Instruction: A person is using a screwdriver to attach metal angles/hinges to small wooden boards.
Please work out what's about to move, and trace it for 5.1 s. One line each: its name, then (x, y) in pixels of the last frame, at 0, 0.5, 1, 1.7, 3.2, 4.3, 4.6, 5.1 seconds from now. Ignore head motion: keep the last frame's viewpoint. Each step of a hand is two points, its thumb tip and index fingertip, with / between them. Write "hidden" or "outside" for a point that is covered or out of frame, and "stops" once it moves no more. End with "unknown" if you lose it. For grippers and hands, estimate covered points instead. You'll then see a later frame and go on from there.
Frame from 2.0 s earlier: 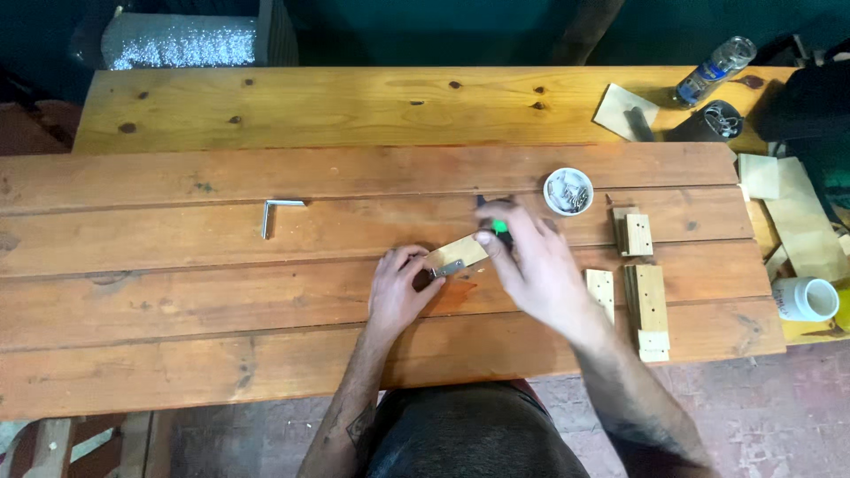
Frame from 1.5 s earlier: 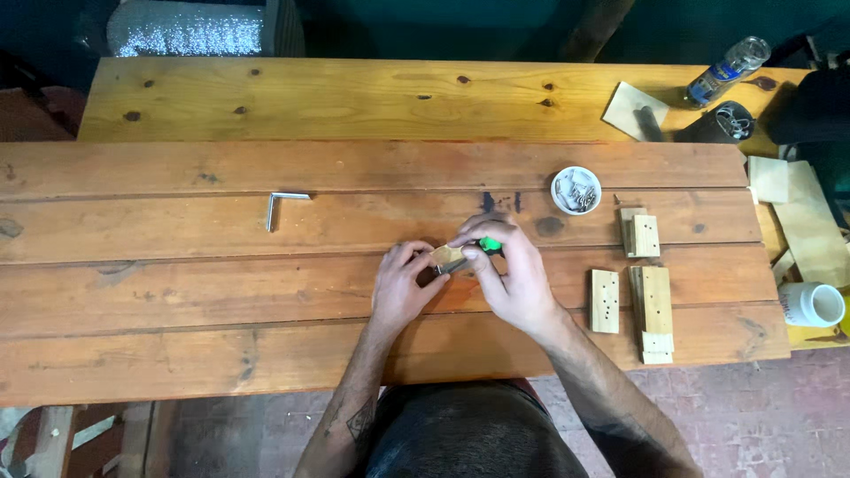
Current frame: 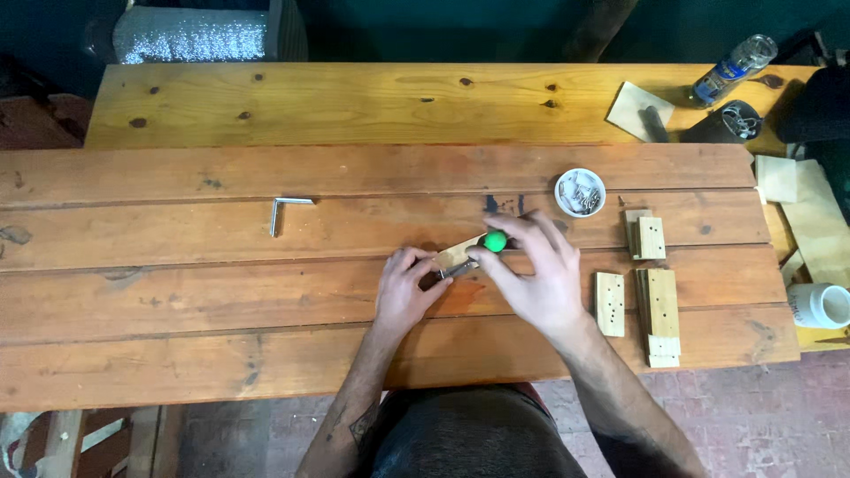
screwdriver with green and black handle: (491, 244) (473, 276) (472, 262) hidden (516, 268) (554, 252) (542, 289) (664, 355)
wooden board with a few holes: (461, 254) (463, 250) (447, 259) (463, 250) (448, 260) (466, 258) (474, 268) (616, 291)
metal angle bracket: (453, 270) (445, 272) (445, 274) (449, 273) (451, 273) (429, 276) (429, 280) (440, 276)
left hand: (449, 279)/(437, 275) (447, 279)/(438, 274) (448, 280)/(440, 275) (450, 280)/(440, 276) (450, 283)/(438, 274) (420, 257)/(429, 255) (420, 258)/(431, 254) (431, 262)/(445, 252)
right hand: (475, 251)/(481, 222) (466, 278)/(458, 262) (468, 269)/(450, 243) (475, 283)/(468, 264) (466, 255)/(470, 247) (500, 249)/(491, 236) (482, 289)/(482, 265) (606, 314)/(629, 296)

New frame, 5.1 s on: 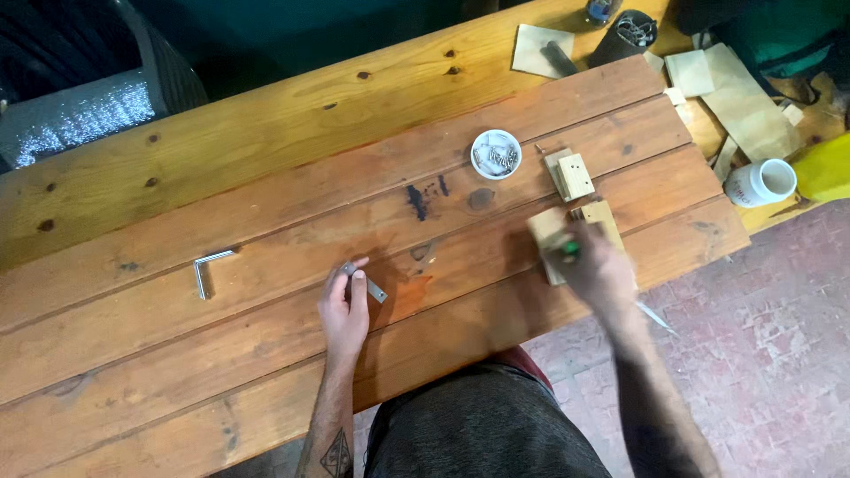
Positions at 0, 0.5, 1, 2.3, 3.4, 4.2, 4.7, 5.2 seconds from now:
screwdriver with green and black handle: (614, 281) (661, 284) (612, 292) (596, 295) (528, 280) (525, 278) (512, 282) (528, 280)
wooden board with a few holes: (554, 235) (604, 226) stops
wooden board with many holes: (554, 270) (554, 270) (555, 244) (538, 249) (463, 267) (466, 271) (464, 252) (449, 264)
metal angle bracket: (368, 283) (371, 285) (362, 281) (215, 260) (198, 267) stops
left hand: (358, 270)/(369, 256) (363, 272)/(359, 270) (356, 269)/(354, 265) (210, 271)/(203, 257) (460, 282)/(460, 274) (460, 282)/(463, 273) (457, 276)/(448, 248) (443, 270)/(444, 257)
right hand: (551, 260)/(567, 236) (601, 243)/(622, 224) (546, 267)/(561, 245) (522, 270)/(547, 247) (496, 299)/(481, 269) (491, 294)/(483, 282) (480, 284)/(483, 272) (482, 275)/(478, 261)

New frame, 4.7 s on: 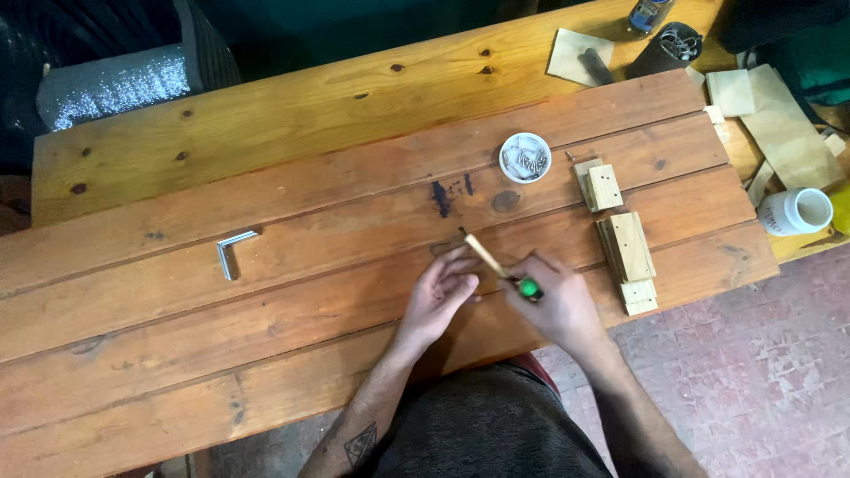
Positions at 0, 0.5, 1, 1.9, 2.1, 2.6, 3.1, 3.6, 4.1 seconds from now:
screwdriver with green and black handle: (531, 291) (549, 290) (622, 271) (689, 213) (674, 211) (693, 199) (705, 200) (684, 204) (694, 209)
wooden board with many holes: (486, 256) (469, 266) (552, 218) (604, 179) (603, 175) (618, 166) (629, 161) (630, 168) hidden
left hand: (476, 279)/(469, 250) (462, 272)/(463, 259) (471, 283)/(478, 271) (458, 285)/(466, 283) stops
right hand: (498, 290)/(502, 278) (502, 281)/(499, 267) (548, 244)/(566, 220) (613, 167)/(632, 155) (591, 179)/(617, 160) (604, 179)/(629, 150) (619, 180)/(634, 158) (619, 198)/(596, 176) (602, 163)/(644, 166)

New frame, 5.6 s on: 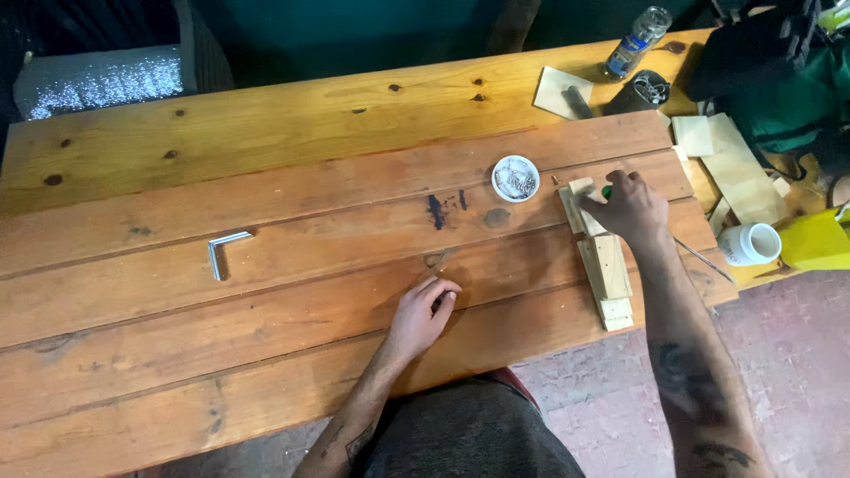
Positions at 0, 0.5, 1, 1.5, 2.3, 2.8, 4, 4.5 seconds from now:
screwdriver with green and black handle: (659, 227) (537, 228) (510, 272) (503, 260) (500, 253) stops
wooden board with a few holes: (611, 266) (611, 266) (611, 266) (611, 266) (610, 260) (573, 259) (405, 279) (405, 279)
metal angle bracket: (214, 243) (214, 243) (222, 241) (214, 233) (413, 266) (392, 263) (389, 268) (387, 268)
left hand: (451, 294)/(459, 290) (436, 290)/(445, 287) (213, 247)/(216, 224) (206, 235)/(204, 235) (398, 262)/(397, 260) (381, 258)/(382, 255) stops
right hand: (579, 201)/(609, 183) (551, 232)/(546, 219) (516, 299)/(524, 281) (508, 279)/(516, 267) (591, 269)/(614, 261) (563, 280)/(580, 266) (407, 315)/(398, 292) (406, 317)/(397, 292)

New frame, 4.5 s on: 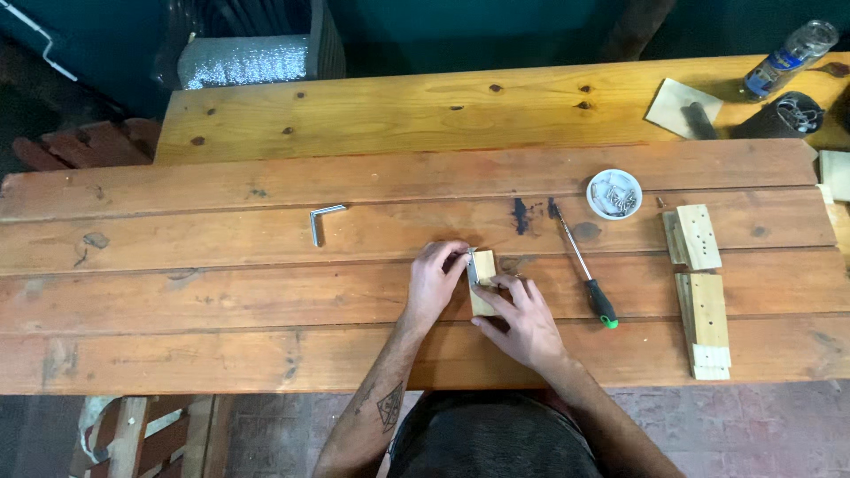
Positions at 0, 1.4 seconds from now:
left hand: (469, 255)/(467, 249) (474, 274)/(473, 263)
right hand: (479, 319)/(475, 292) (619, 198)/(618, 198)

